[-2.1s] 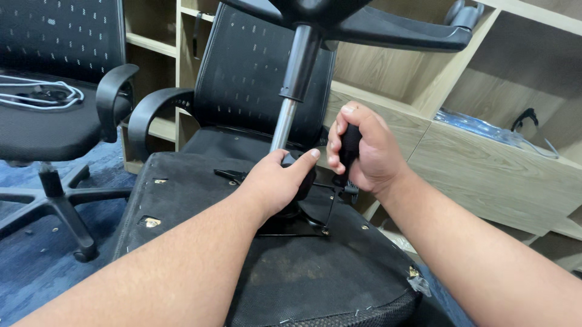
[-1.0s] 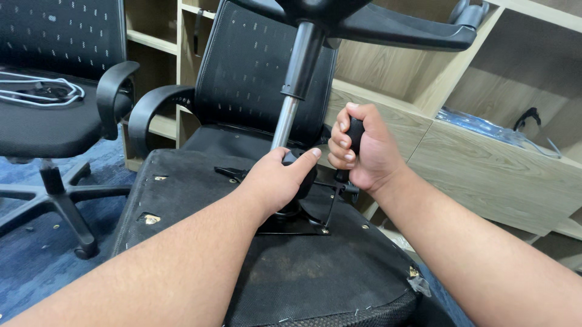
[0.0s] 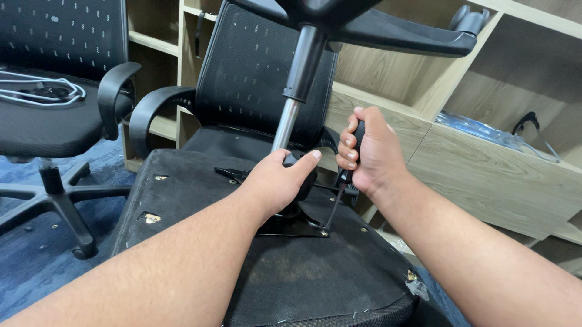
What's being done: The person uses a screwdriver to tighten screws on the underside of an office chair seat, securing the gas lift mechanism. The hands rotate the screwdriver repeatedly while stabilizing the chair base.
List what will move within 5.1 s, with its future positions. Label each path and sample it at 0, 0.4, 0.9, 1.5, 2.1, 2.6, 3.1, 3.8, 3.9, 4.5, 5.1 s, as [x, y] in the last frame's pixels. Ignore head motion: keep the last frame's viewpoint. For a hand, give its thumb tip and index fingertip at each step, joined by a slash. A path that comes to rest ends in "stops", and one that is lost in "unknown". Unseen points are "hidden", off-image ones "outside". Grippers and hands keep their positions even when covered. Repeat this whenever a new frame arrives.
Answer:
black-handled screwdriver: [348, 169] [347, 168] [354, 170] [354, 169] [357, 168] [356, 169] [355, 167] [356, 168] [355, 168] [365, 174] [369, 176]
right hand: [359, 110]/[356, 127] [358, 111]/[356, 126] [367, 114]/[365, 130] [365, 110]/[361, 130] [374, 110]/[369, 127] [370, 108]/[363, 124] [366, 107]/[367, 124] [365, 108]/[375, 129] [363, 108]/[373, 129] [380, 113]/[384, 136] [385, 119]/[392, 143]

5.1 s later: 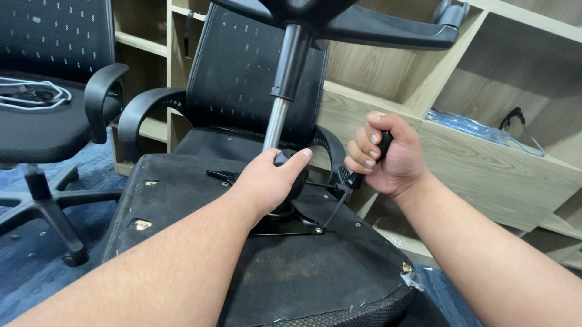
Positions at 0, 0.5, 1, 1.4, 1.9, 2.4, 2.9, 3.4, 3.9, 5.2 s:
black-handled screwdriver: [361, 173] [358, 175] [346, 170] [340, 170] [337, 169] [355, 169] [368, 136] [366, 145] [368, 153] [383, 163]
left hand: [308, 154]/[294, 171] [309, 154]/[294, 171] [310, 155]/[282, 158] [310, 155]/[286, 162] [311, 155]/[286, 162] [309, 153]/[293, 166] [309, 153]/[284, 158] [309, 153]/[293, 169] [311, 151]/[290, 153] [322, 237]/[317, 218]
right hand: [375, 116]/[383, 140] [374, 116]/[382, 143] [349, 110]/[362, 134] [340, 108]/[353, 130] [337, 108]/[345, 127] [363, 112]/[370, 129] [370, 100]/[376, 122] [368, 112]/[382, 109] [369, 117]/[373, 115] [388, 132]/[394, 125]

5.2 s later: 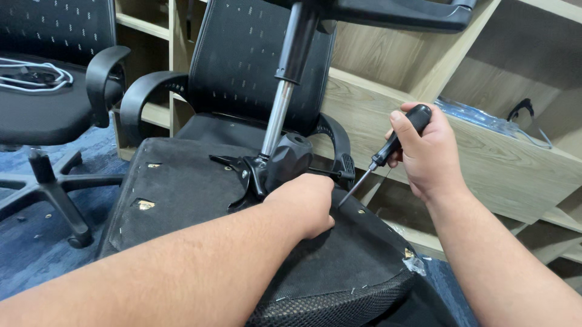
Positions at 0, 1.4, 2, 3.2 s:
black-handled screwdriver: [389, 149] [375, 154] [369, 150] [364, 146]
left hand: [326, 223]/[321, 204] [333, 204]/[335, 192] [337, 203]/[336, 200] [331, 204]/[334, 197]
right hand: [396, 117]/[403, 111] [385, 142]/[401, 99] [382, 143]/[382, 103] [364, 127]/[368, 105]

